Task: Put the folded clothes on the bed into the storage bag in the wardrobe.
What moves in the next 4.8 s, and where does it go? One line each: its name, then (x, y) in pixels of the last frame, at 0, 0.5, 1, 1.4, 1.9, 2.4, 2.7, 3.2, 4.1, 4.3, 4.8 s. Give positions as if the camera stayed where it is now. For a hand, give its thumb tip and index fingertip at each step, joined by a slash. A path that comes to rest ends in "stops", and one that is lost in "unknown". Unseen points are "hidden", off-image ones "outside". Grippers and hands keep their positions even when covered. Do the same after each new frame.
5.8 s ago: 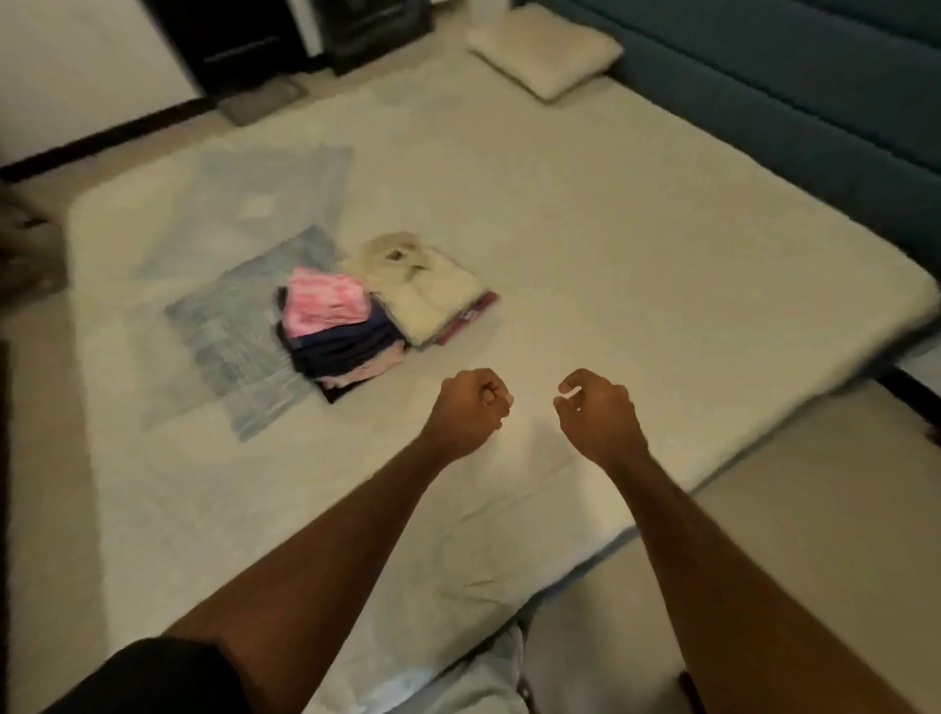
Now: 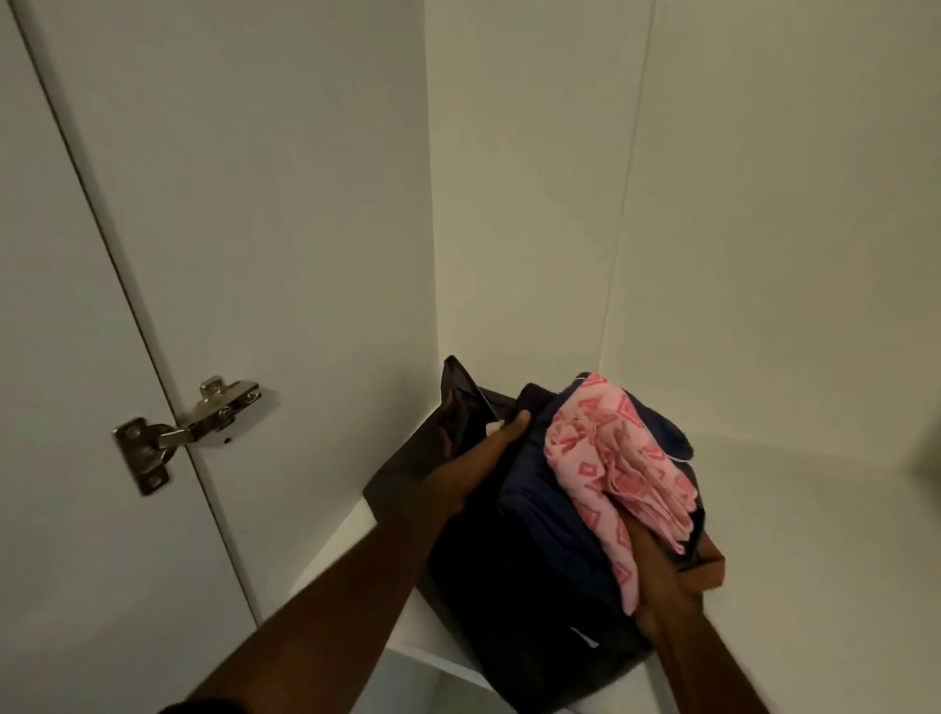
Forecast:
pink and navy folded clothes stack: (595, 493) (527, 461) (481, 439) (454, 398) (470, 394) (464, 397) (466, 402) (464, 401) stops
dark grey fabric storage bag: (522, 589) (550, 551) (551, 514) (550, 491) (533, 502) (536, 491) (532, 501) (529, 484) (532, 490) (538, 483) (549, 474)
left hand: (535, 416)/(538, 439) (408, 453)/(394, 421) (398, 413)/(383, 417) (387, 392)/(376, 389) (506, 420)/(490, 374) (489, 439)/(468, 379) (491, 438)/(470, 372) (497, 431)/(474, 366) (542, 472)/(540, 411) (507, 446)/(520, 417) (641, 426)/(617, 411)

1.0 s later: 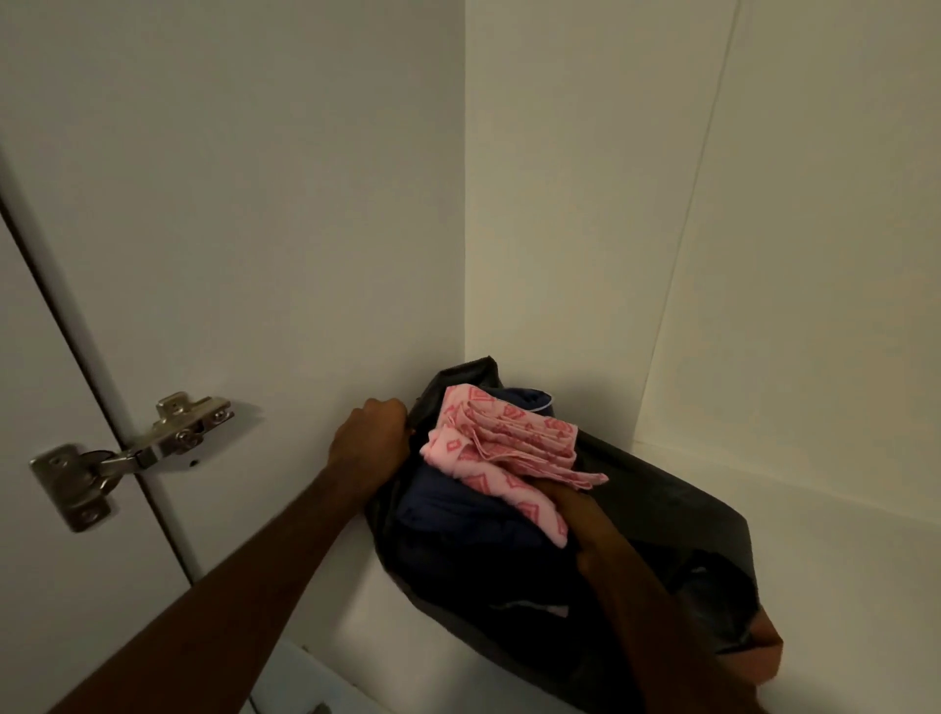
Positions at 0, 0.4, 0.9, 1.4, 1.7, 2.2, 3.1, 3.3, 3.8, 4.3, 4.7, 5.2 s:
pink and navy folded clothes stack: (493, 478) (467, 424) (485, 423) (478, 425) (479, 431) (478, 428) (471, 427) (467, 422) (471, 428) hidden hidden hidden
dark grey fabric storage bag: (573, 567) (574, 538) (554, 547) (558, 534) (554, 542) (551, 526) (553, 537) (559, 533) (569, 538) (627, 596) hidden hidden
left hand: (407, 430)/(391, 434) (397, 406)/(387, 400) (528, 450)/(517, 392) (508, 470)/(490, 397) (510, 469)/(494, 388) (518, 460)/(500, 381) (567, 514)/(572, 439) (529, 476)/(548, 443) (695, 479)/(665, 455) outside unknown
right hand: (539, 498)/(536, 508) (469, 436)/(518, 454) (522, 495)/(555, 468) (613, 391)/(611, 382) (600, 510)/(585, 452) (638, 392)/(635, 391) (664, 591)/(654, 553) (721, 556)/(711, 531) (803, 529)/(755, 521) outside unknown

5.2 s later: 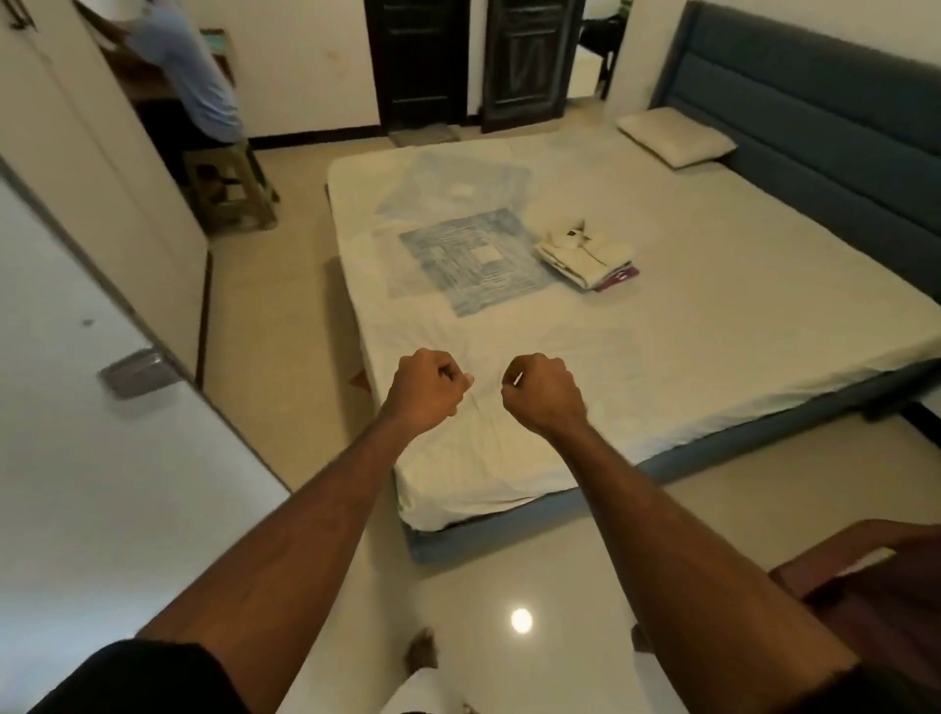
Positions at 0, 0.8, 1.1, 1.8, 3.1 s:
folded stack with cream shirt: (585, 258) (585, 258) (585, 258) (584, 255) (581, 287)
left hand: (466, 380)/(457, 394) (567, 256)/(564, 262) (593, 242)/(586, 256) (585, 248)/(576, 265) (575, 289)/(560, 296)
right hand: (511, 389)/(502, 386) (605, 269)/(602, 268) (629, 248)/(636, 251) (591, 252)/(610, 252) (606, 290)/(593, 293)

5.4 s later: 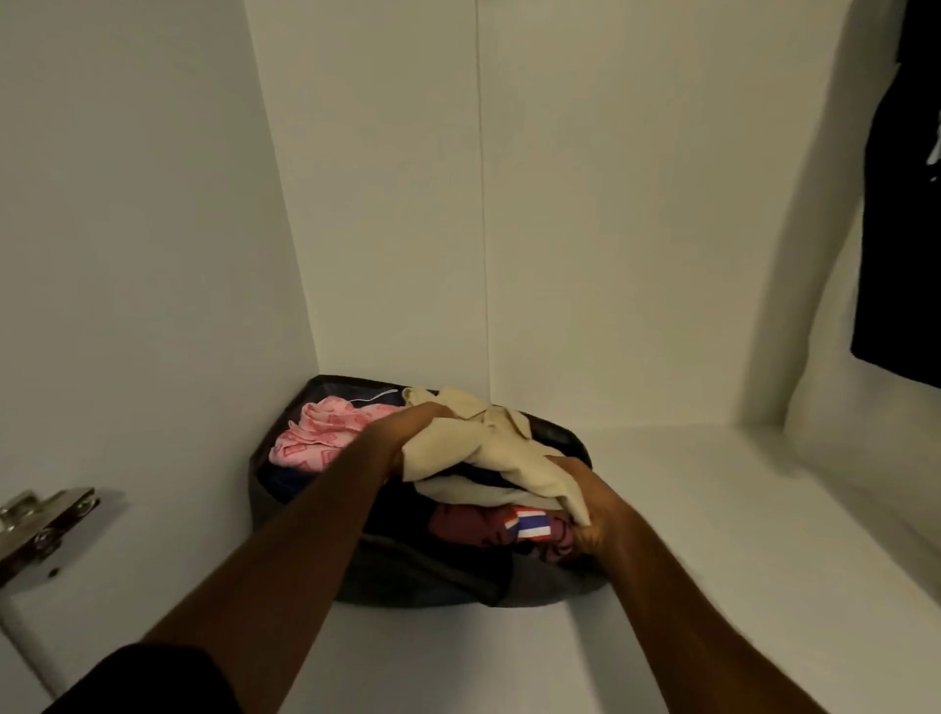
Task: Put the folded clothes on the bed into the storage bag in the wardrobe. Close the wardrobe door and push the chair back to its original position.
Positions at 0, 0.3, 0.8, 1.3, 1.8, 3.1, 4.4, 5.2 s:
dark grey fabric storage bag: (419, 537) (419, 537) (416, 510) (438, 502) (432, 489) (520, 611) stops

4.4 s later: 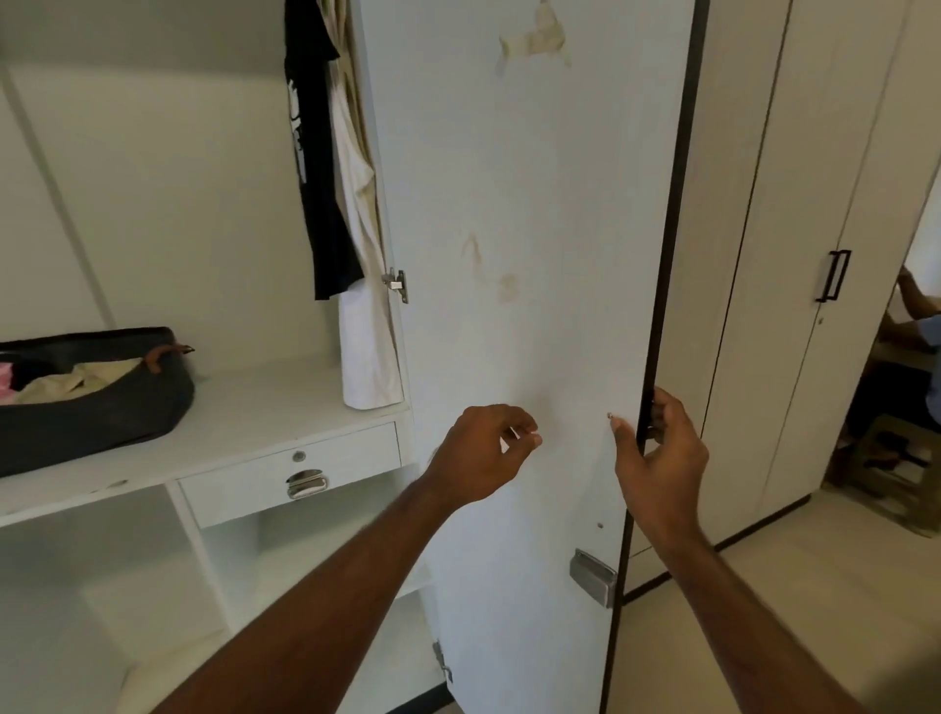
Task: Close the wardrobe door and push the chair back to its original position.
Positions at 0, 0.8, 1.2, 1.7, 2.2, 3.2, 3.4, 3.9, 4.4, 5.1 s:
wardrobe door with paper notice: (529, 324) (308, 362) (268, 341) (268, 330) (270, 325) (271, 343) stops
left hand: (538, 434)/(534, 431) (227, 515)/(166, 454) (115, 511)/(43, 448) (109, 472)/(80, 404) (115, 453)/(101, 383) outside unknown
right hand: (616, 417)/(642, 384) (251, 523)/(240, 457) (132, 507)/(124, 428) (119, 442)/(112, 378) (124, 442)/(122, 365) outside outside outside outside (121, 429)/(118, 373)

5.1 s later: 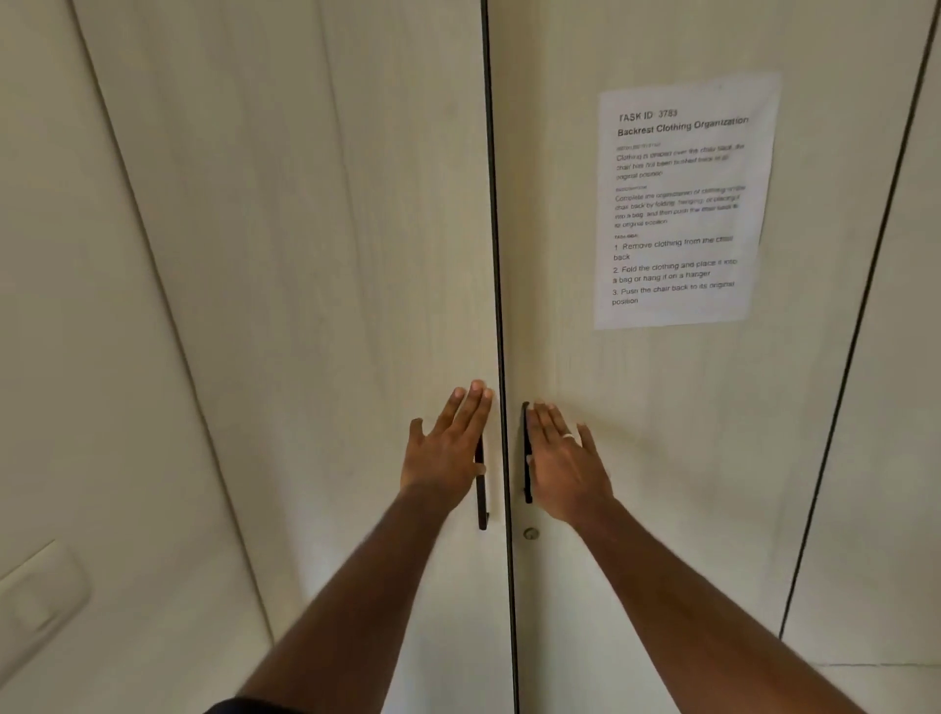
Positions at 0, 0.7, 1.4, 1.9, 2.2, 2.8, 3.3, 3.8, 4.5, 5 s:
plain wardrobe door: (338, 353) (351, 375) (356, 391) (356, 391) (356, 391) (356, 391) hidden hidden hidden hidden
left hand: (480, 462)/(481, 390) (500, 435)/(487, 374) (486, 452)/(484, 377) (488, 451)/(484, 376) (433, 454)/(423, 398) outside unknown
right hand: (534, 457)/(537, 401) (525, 445)/(523, 417) (517, 449)/(528, 386) (506, 441)/(521, 379) (474, 464)/(465, 405) outside unknown

